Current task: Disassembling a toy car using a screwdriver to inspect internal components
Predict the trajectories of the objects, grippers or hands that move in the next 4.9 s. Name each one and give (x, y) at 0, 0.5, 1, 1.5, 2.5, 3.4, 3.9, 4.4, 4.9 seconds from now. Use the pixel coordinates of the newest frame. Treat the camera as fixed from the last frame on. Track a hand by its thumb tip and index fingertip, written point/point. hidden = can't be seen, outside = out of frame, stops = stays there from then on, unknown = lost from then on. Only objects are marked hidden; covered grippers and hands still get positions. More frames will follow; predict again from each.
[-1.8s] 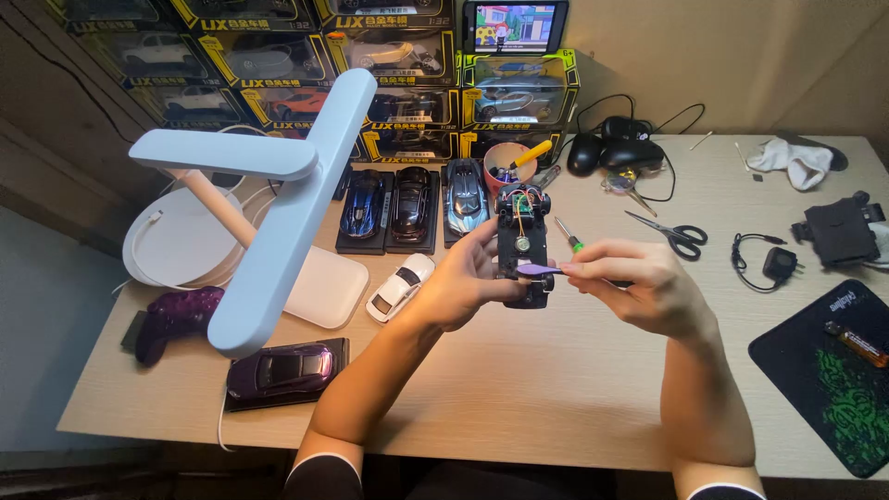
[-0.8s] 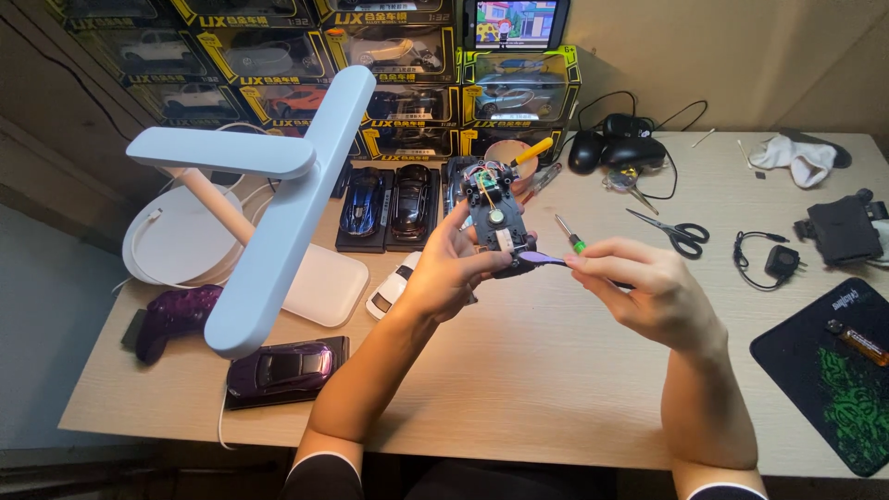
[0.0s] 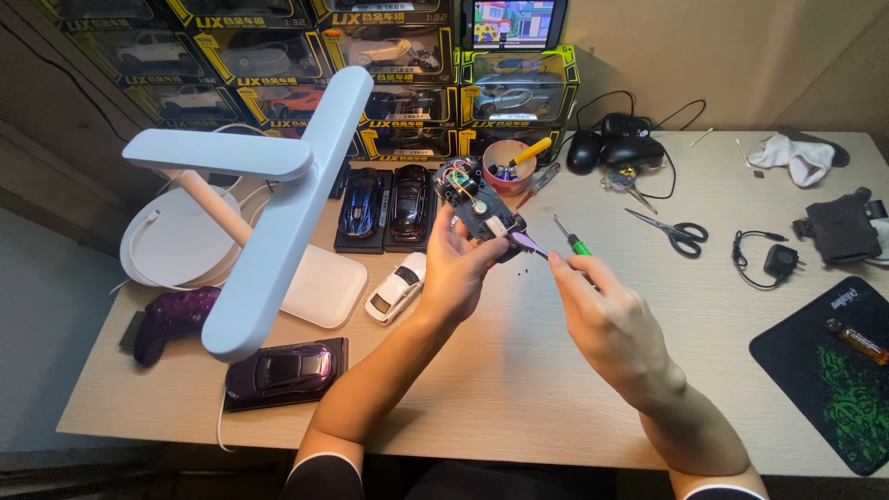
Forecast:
black toy car chassis with wiring: (479, 210) (485, 212) (477, 207) (473, 206) (499, 233) (502, 236) (506, 240) (492, 234) (517, 256)
purple and black toothbrush: (551, 257) (550, 251) (553, 252) (534, 265) (564, 255) (561, 271) (564, 275) (585, 251) (586, 240)
left hand: (513, 242)/(481, 193) (519, 248)/(485, 197) (483, 215)/(483, 196) (482, 215)/(478, 200) (500, 226)/(501, 217) (505, 227)/(502, 221) (512, 229)/(509, 225) (498, 219)/(505, 215) (522, 248)/(532, 240)
right hand: (571, 270)/(554, 259) (566, 266)/(547, 251) (573, 266)/(549, 254) (559, 276)/(532, 263) (560, 264)/(555, 235) (557, 260)/(540, 234) (560, 262)/(539, 243) (592, 252)/(567, 232) (593, 236)/(578, 209)

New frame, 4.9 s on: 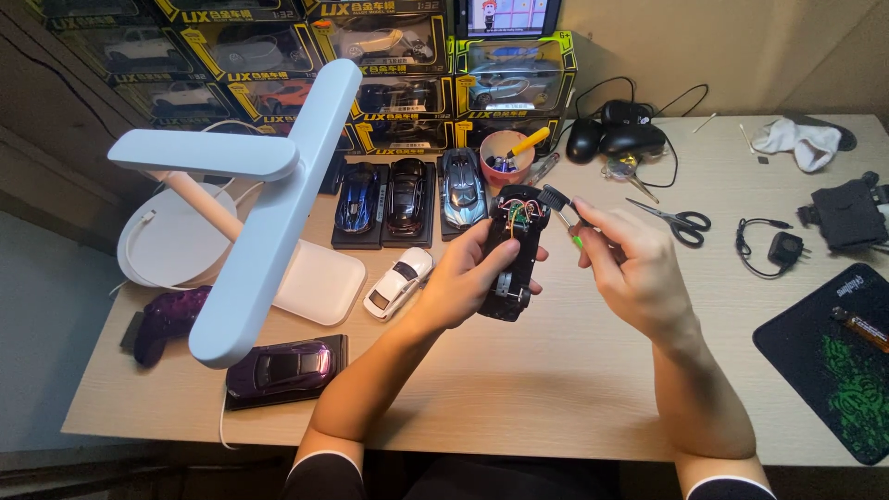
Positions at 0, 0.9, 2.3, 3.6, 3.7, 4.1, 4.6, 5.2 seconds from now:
black toy car chassis with wiring: (513, 251) (527, 282) (512, 253) (511, 232) (516, 238) (526, 257) (524, 259) (523, 265)
purple and black toothbrush: (583, 233) (584, 234) (579, 232) (596, 254) (586, 260) (543, 274) (543, 274) (662, 226)
left hand: (517, 243)/(528, 234) (537, 276)/(547, 274) (518, 241)/(523, 235) (493, 217)/(523, 210) (497, 226)/(528, 217) (485, 210)/(537, 235) (491, 211)/(536, 235) (543, 270)/(536, 253)
right hand: (590, 229)/(575, 202) (592, 228)/(564, 214) (584, 231)/(570, 203) (582, 246)/(561, 236) (575, 255)/(551, 245) (551, 272)/(531, 274) (551, 275)/(531, 276) (662, 232)/(642, 210)

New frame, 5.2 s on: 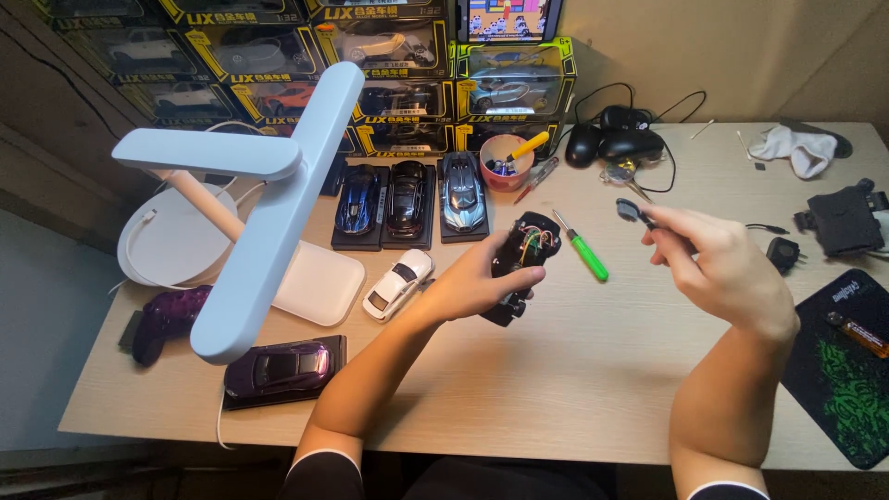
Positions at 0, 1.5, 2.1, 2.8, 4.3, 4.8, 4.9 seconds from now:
black toy car chassis with wiring: (521, 267) (533, 346) (527, 329) (522, 339) stops
purple and black toothbrush: (658, 229) (650, 270) (626, 231) (629, 235) (723, 189) (692, 177) (692, 174)
black toy car interior seat piece: (442, 295) (442, 295) (442, 295) (442, 295) (475, 195) (515, 38) (543, 70)
left hand: (541, 272)/(534, 255) (515, 373)/(529, 316) (516, 352)/(520, 295) (418, 292)/(400, 251) (482, 217)/(476, 134) (512, 61)/(513, 33) (544, 96)/(544, 59)
right hand: (658, 235)/(638, 213) (649, 249)/(644, 236) (605, 214)/(611, 200) (604, 216)/(611, 206) (709, 186)/(710, 161) (685, 180)/(684, 155) (690, 177)/(683, 155)

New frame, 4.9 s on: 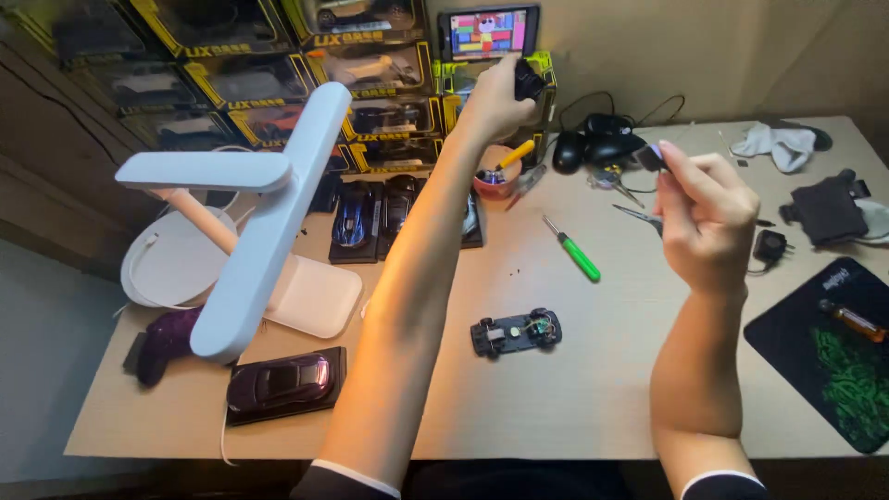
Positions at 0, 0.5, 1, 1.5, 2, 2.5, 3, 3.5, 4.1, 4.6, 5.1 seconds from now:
purple and black toothbrush: (670, 169) (594, 245) (578, 271) (576, 267) (583, 305) (754, 411) (647, 250) (637, 240) stops
black toy car interior seat piece: (526, 81) (490, 245) (498, 270) (505, 273) (507, 274) (500, 282) (462, 288) (468, 297) (461, 303) (477, 308) (468, 301)
left hand: (529, 105)/(527, 71) (507, 244)/(507, 216) (520, 283)/(519, 249) (532, 291)/(527, 250) (518, 311)/(517, 260) (526, 305)/(513, 253) (457, 318)/(455, 278) (460, 312)/(452, 290) (420, 301)/(405, 270) (475, 325)/(464, 292) (467, 313)/(458, 285)
right hand: (668, 172)/(659, 152) (564, 240)/(544, 232) (536, 261)/(516, 265) (534, 257)/(512, 257) (514, 311)/(489, 298) (669, 477)/(658, 442) (641, 245)/(638, 245) (628, 231)/(637, 223) (618, 233)/(631, 230) stops

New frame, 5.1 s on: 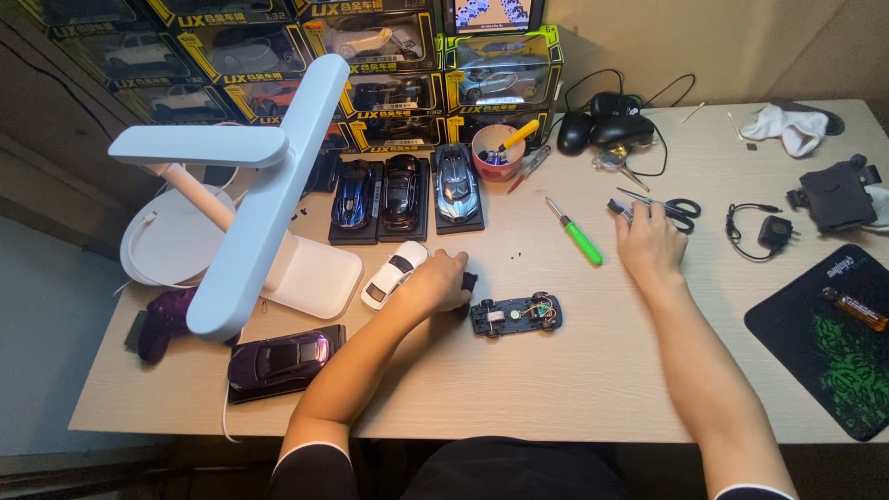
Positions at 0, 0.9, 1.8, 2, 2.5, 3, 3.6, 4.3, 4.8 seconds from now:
black toy car chassis with wiring: (517, 315) (517, 315) (519, 319) (518, 320) (521, 320) (509, 287) (511, 266) (530, 271) (534, 273)
purple and black toothbrush: (633, 222) (636, 245) stops
black toy car interior seat piece: (467, 283) (518, 284) (525, 311) (524, 312) (526, 314) (520, 275) (518, 243) (538, 248) (540, 253)
left hand: (466, 295)/(457, 267) (526, 278)/(488, 275) (503, 331)/(505, 300) (502, 334)/(502, 301) (507, 341)/(505, 299) (522, 308)/(505, 282) (532, 274)/(519, 266) (523, 247)/(531, 235) (521, 261)/(534, 251)
right hand: (617, 221)/(634, 207) (531, 304)/(529, 271) (541, 330)/(526, 305) (537, 329)/(525, 305) (536, 337)/(524, 303) (533, 295)/(526, 248) (542, 277)/(550, 227) (555, 261)/(556, 230) (568, 252)/(566, 231)

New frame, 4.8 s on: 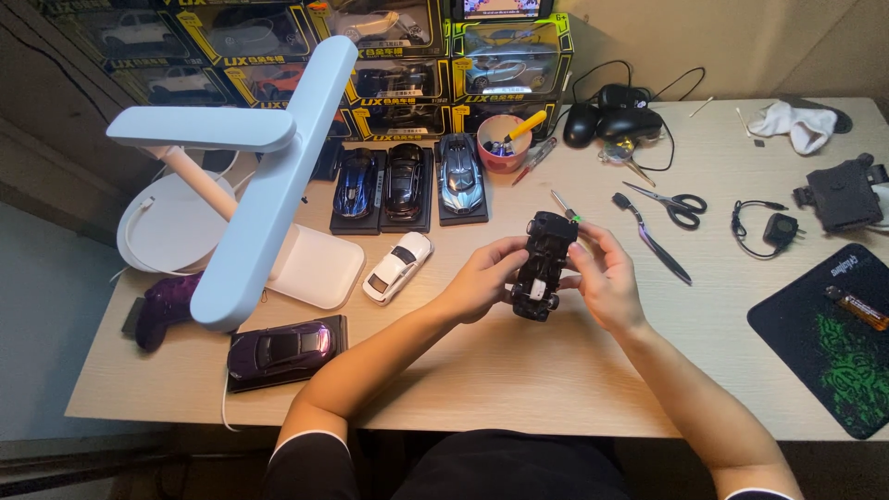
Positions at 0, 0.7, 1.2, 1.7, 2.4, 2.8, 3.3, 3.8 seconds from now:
black toy car chassis with wiring: (542, 267) (548, 265) (544, 254) (545, 255) (546, 260) (546, 261) (531, 240) (531, 244)
black toy car interior seat piece: (549, 246) (554, 244) (548, 236) (550, 237) (550, 240) (550, 241) (592, 248) (557, 260)
left hand: (529, 254)/(542, 244) (535, 260)/(550, 237) (527, 252)/(536, 226) (529, 254)/(539, 227) (535, 253)/(542, 230) (535, 255)/(537, 231) (513, 240)/(509, 223) (517, 246)/(514, 236)
right hand: (576, 245)/(575, 224) (585, 240)/(576, 233) (565, 256)/(574, 240) (571, 249)/(568, 243) (574, 246)/(565, 241) (575, 245)/(568, 240) (610, 244)/(614, 261) (557, 268)/(555, 249)

